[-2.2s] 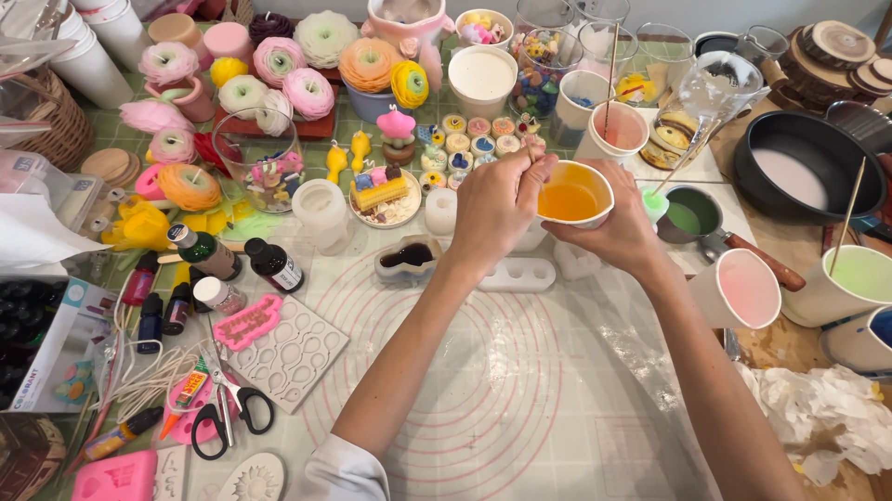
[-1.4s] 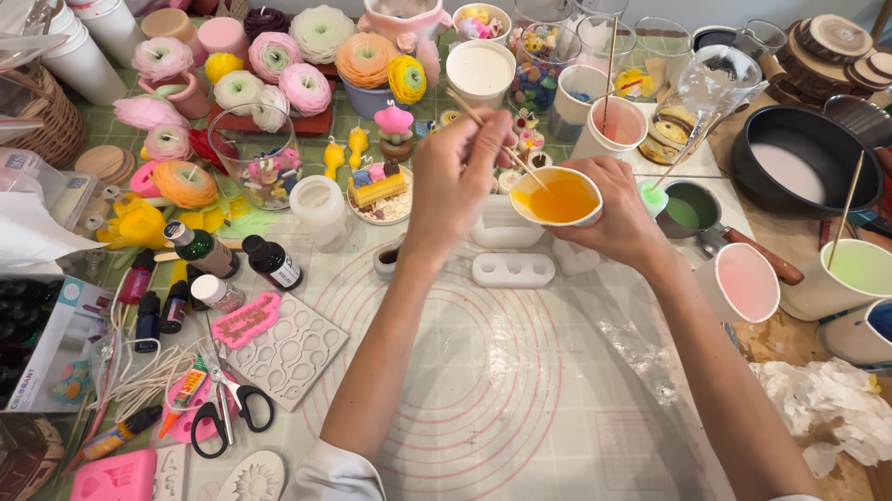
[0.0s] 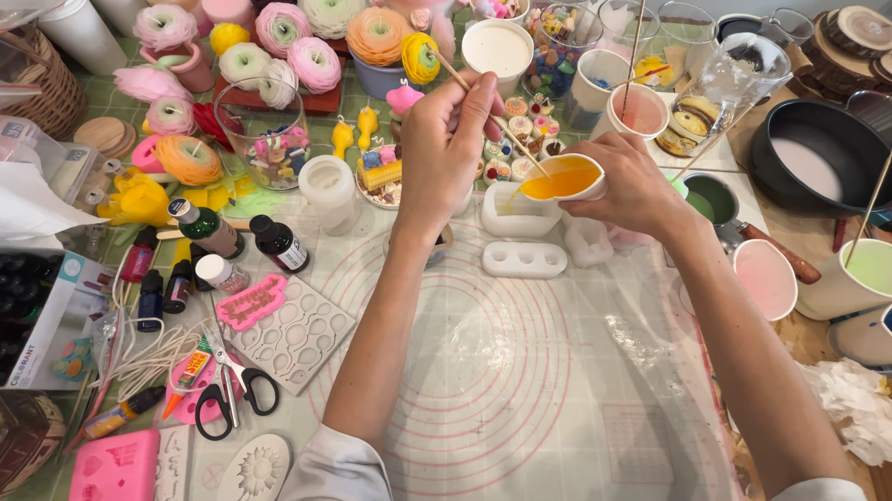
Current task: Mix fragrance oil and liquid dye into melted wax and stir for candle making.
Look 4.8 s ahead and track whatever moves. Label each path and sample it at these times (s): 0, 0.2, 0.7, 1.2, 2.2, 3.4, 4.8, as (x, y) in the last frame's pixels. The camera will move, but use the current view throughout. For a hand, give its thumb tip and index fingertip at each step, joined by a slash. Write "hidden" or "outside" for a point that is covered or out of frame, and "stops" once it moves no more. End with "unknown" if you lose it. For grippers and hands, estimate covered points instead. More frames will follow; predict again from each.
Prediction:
paper cup of yellow wax: (563, 181) (563, 181) (566, 182) (570, 181) (561, 179) (555, 178) (544, 173)
wooden stirring stick: (493, 117) (494, 117) (493, 116) (493, 116) (495, 114) (493, 116) (475, 108)
left hand: (490, 81)/(501, 108) (491, 80)/(501, 109) (487, 79)/(501, 105) (490, 80)/(501, 106) (493, 79)/(503, 113) (487, 77)/(497, 108) (469, 73)/(486, 101)
right hand: (566, 209)/(563, 159) (567, 208)/(564, 157) (570, 209)/(565, 158) (575, 209)/(570, 155) (566, 205)/(562, 155) (563, 208)/(555, 153) (555, 199)/(535, 152)

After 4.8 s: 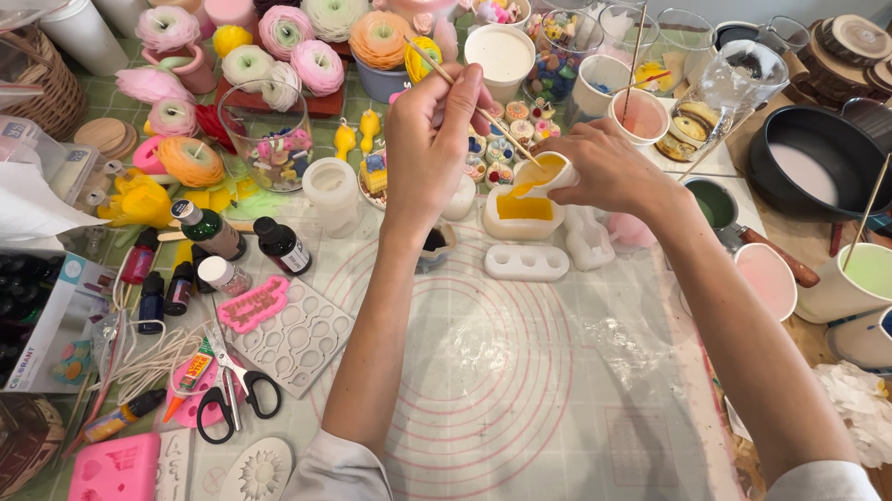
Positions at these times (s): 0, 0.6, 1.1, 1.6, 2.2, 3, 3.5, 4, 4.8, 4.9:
paper cup of yellow wax: (544, 174) (544, 173) (543, 173) (545, 171) (545, 172) (542, 175) (540, 176) (541, 176) (587, 149) (623, 181)
wooden stirring stick: (478, 107) (477, 106) (475, 106) (472, 106) (469, 107) (465, 104) (469, 106) (469, 106) (472, 89) (486, 97)
left hand: (473, 72)/(490, 101) (473, 71)/(490, 102) (468, 70)/(485, 100) (467, 68)/(484, 99) (466, 73)/(484, 100) (461, 68)/(474, 98) (465, 70)/(481, 91) (464, 68)/(481, 88) (449, 55)/(473, 85) (450, 55)/(479, 89)
right hand: (554, 200)/(535, 153) (558, 197)/(537, 152) (558, 198)/(535, 152) (560, 195)/(534, 150) (559, 195)/(533, 152) (556, 198)/(532, 152) (555, 198)/(531, 154) (557, 203)/(534, 151) (563, 189)/(582, 136) (588, 213)/(606, 163)

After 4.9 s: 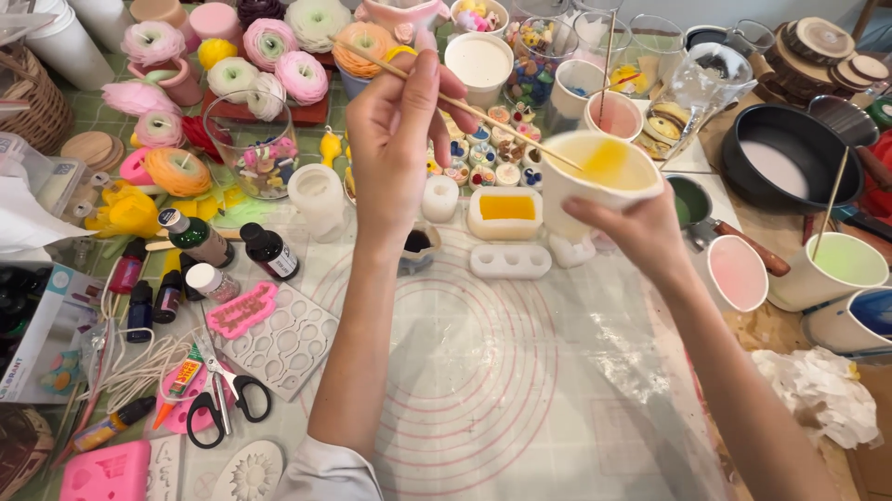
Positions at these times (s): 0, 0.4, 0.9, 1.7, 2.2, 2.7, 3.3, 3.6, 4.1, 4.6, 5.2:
paper cup of yellow wax: (596, 181) (622, 337) (642, 345) stops
wooden stirring stick: (460, 104) (509, 170) (499, 166) (510, 145) (482, 137) (489, 139) (596, 187) (614, 197) (624, 200) stops
glass pitcher of melted wax: (693, 102) (693, 102) (693, 102) (691, 100) (837, 87) (796, 214) (744, 376) (737, 371) (745, 369) (748, 369) (752, 365)
left hand: (424, 65)/(454, 96) (420, 93)/(459, 135) (394, 93)/(448, 143) (421, 96)/(463, 143) (394, 93)/(438, 142) (423, 91)/(451, 140) (547, 124)/(552, 174) (570, 137)/(570, 184) (578, 142)/(583, 184) stops
right hand: (565, 213)/(581, 165) (592, 358)/(617, 318) (675, 366)/(732, 293) (689, 110)/(674, 119) outside unknown

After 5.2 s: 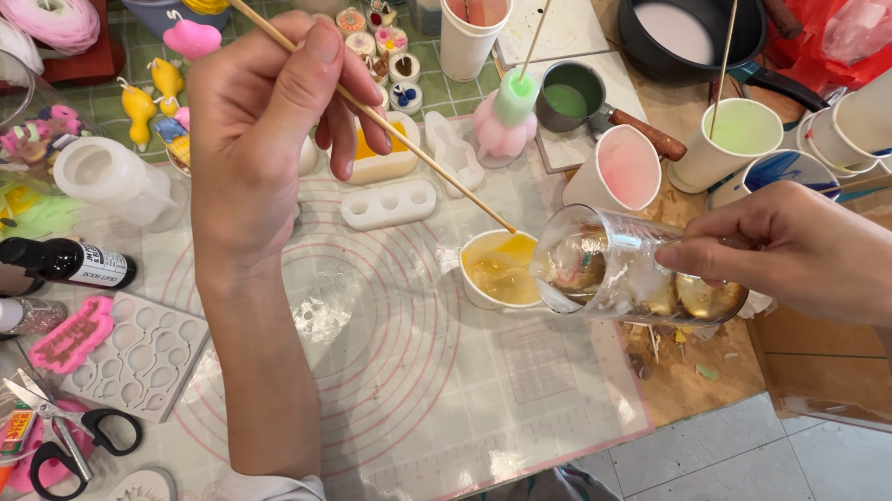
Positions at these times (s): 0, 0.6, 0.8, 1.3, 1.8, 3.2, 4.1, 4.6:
paper cup of yellow wax: (500, 270) (500, 270) (500, 270) (500, 270) (500, 270) (500, 270) (500, 270) (370, 395)
wooden stirring stick: (374, 117) (370, 113) (368, 114) (358, 110) (316, 97) (246, 374) stops
glass pitcher of melted wax: (636, 266) (641, 266) (641, 266) (637, 263) (730, 59) (610, 96) stops
left hand: (318, 37)/(359, 92) (319, 36)/(360, 94) (313, 36)/(360, 94) (301, 28)/(349, 101) (244, 23)/(312, 81) (378, 276)/(348, 256) outside outside
right hand: (661, 261)/(682, 280) (662, 255)/(681, 270) (672, 257)/(675, 267) (715, 245)/(714, 269) outside (648, 93)/(706, 15) (427, 340)/(496, 207) (361, 422)/(409, 281)

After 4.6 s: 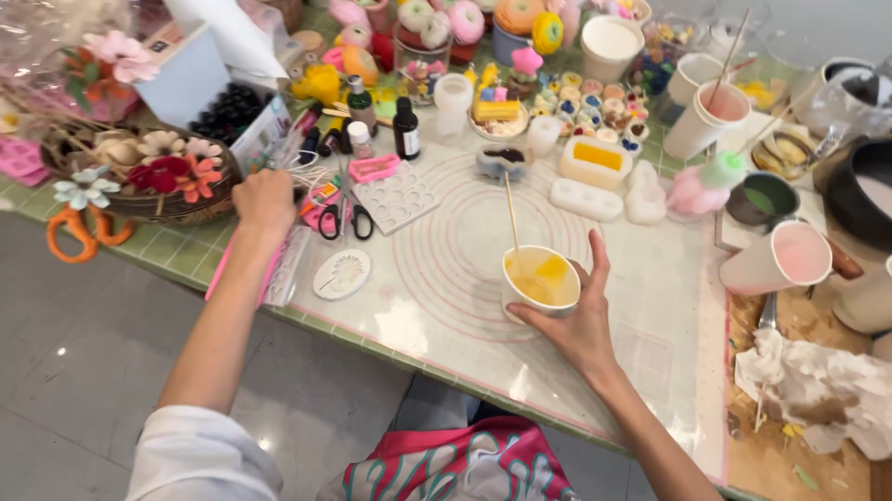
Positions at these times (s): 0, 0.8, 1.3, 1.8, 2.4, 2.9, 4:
paper cup of yellow wax: (539, 284) (555, 298) stops
small yellow dye bottle: hidden (592, 234) (552, 238) (539, 245) (558, 263) (555, 265) (542, 251)
black dye bottle cap: hidden (600, 247) (580, 250) (654, 258) (610, 277) (604, 285) (584, 292)
left hand: (282, 199)/(280, 192) (600, 252)/(618, 213) (567, 239)/(559, 227) (562, 254)/(557, 243) (580, 284)/(567, 263) (573, 282)/(562, 264) (560, 260)/(558, 249)
right hand: (515, 307)/(601, 232) (631, 220)/(620, 258) (593, 260)/(612, 204) (640, 257)/(656, 237) (611, 266)/(612, 251) (605, 274)/(604, 259) (590, 290)/(600, 267)

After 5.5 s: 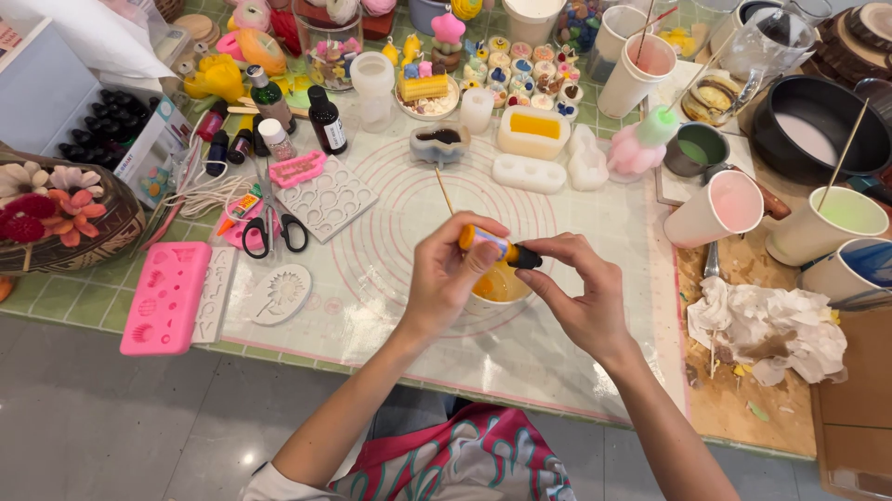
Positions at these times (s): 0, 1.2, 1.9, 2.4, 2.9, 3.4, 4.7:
small yellow dye bottle: (488, 245) (466, 243) (198, 222) stops
black dye bottle cap: (525, 257) (517, 241) (344, 219) (205, 201) stops
dark fragrance oil bottle with white label: (326, 124) (326, 124) (326, 124) (326, 124) (473, 239) (484, 248) (509, 220)
black fragrance bottle cap: (318, 95) (318, 95) (318, 95) (414, 163) (497, 222) (518, 212) (561, 207)
left hand: (494, 247)/(502, 236) (468, 251)/(474, 232) (269, 168)/(247, 154) (353, 125)/(319, 107) (480, 259)/(466, 224) (507, 277)/(501, 247) (511, 211)/(498, 205)
right hand: (520, 276)/(527, 244) (504, 258)/(504, 241) (565, 254)/(541, 213) (614, 216)/(579, 205) (506, 207)/(547, 229) (524, 222)/(541, 219) (570, 216)/(558, 208)

